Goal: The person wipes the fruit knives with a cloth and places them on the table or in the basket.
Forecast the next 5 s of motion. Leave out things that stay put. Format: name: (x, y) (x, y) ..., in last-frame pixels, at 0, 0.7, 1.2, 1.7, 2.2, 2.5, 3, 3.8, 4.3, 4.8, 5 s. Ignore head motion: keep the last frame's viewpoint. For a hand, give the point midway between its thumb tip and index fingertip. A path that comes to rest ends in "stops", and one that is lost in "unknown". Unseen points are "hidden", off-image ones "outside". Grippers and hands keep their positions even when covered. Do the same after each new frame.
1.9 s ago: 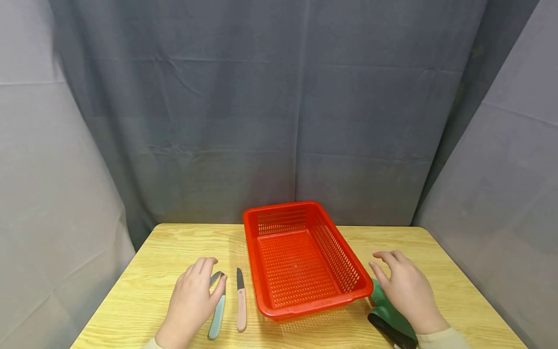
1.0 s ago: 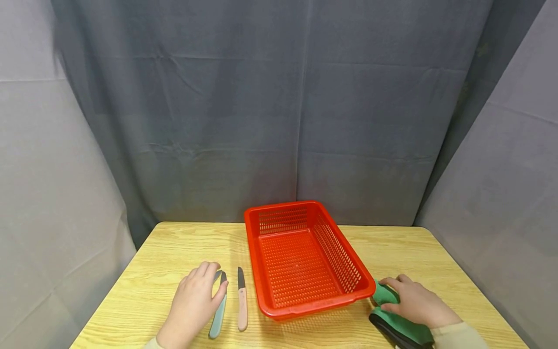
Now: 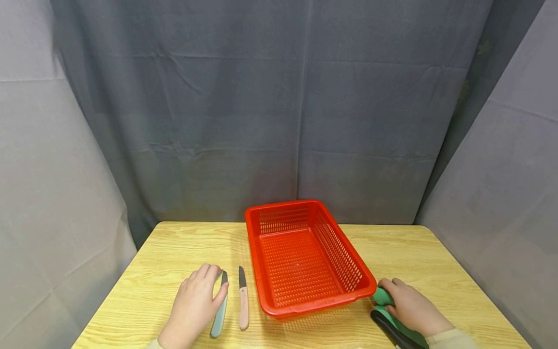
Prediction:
green and black cloth: (394, 319) (397, 307) (396, 293) (392, 278) (390, 271) (381, 267) (373, 266) (368, 268) (364, 272) (354, 274) (352, 274)
left hand: (234, 277) (234, 274) (236, 273) (238, 268) (240, 269) (240, 270) (249, 285) (256, 304) (256, 305) (253, 303) (254, 300)
right hand: (384, 296) (391, 277) (392, 260) (393, 248) (395, 240) (388, 237) (379, 237) (375, 239) (370, 243) (360, 245) (357, 246)

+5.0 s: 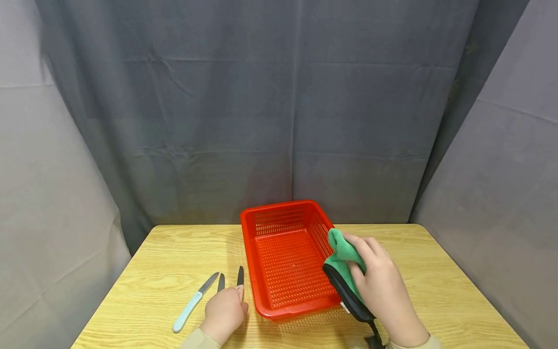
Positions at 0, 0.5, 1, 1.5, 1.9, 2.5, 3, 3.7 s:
pink-handled fruit knife: (241, 293) (241, 287) (231, 278) (219, 267) (214, 260) (221, 254) (234, 249) hidden
left hand: (251, 302) (246, 289) (235, 279) (225, 271) (222, 267) (228, 261) (238, 261) unknown

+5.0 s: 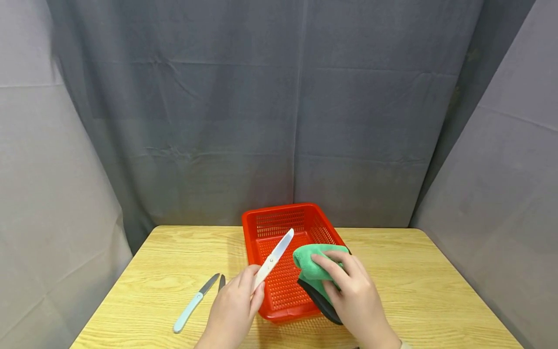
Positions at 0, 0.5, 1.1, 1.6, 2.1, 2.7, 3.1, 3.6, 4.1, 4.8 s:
green and black cloth: (319, 276) (313, 279) (311, 280) (316, 277) (325, 273) (333, 267) (329, 269) (323, 272) (316, 276) (319, 275)
pink-handled fruit knife: (269, 264) (274, 264) (280, 269) (282, 272) (284, 272) (277, 266) (277, 266) (278, 266) (281, 266) (284, 270)
left hand: (270, 273) (274, 275) (279, 278) (279, 280) (281, 280) (277, 276) (277, 277) (276, 277) (279, 276) (282, 280)
right hand: (326, 263) (318, 268) (315, 269) (322, 266) (331, 259) (343, 252) (338, 254) (329, 258) (322, 262) (323, 262)

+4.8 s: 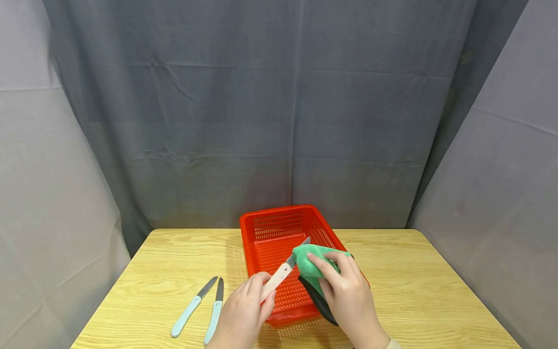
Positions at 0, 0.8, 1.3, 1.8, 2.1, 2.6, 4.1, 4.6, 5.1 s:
green and black cloth: (317, 276) (330, 269) (323, 272) (311, 280) (309, 281) (315, 279) (310, 281) (312, 280) (321, 274)
right hand: (322, 263) (338, 253) (330, 257) (315, 270) (313, 271) (318, 265) (314, 270) (315, 268) (327, 259)

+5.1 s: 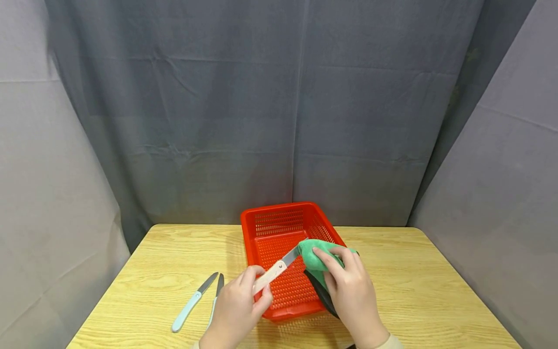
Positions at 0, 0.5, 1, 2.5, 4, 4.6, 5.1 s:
pink-handled fruit knife: (277, 269) (271, 261) stops
left hand: (273, 277) (270, 272) (268, 270) (266, 267) (263, 265) (267, 268) (268, 270)

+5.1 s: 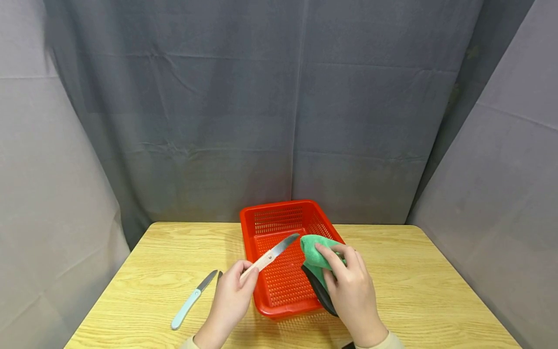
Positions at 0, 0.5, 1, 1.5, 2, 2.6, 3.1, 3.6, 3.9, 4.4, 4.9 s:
green and black cloth: (321, 269) (321, 269) (315, 273) (309, 276) (313, 275) (320, 271) (324, 269) (329, 266) (325, 267) (317, 273) (310, 277)
right hand: (329, 253) (330, 253) (320, 261) (314, 266) (317, 264) (325, 256) (330, 253) (337, 250) (332, 252) (321, 260) (313, 266)

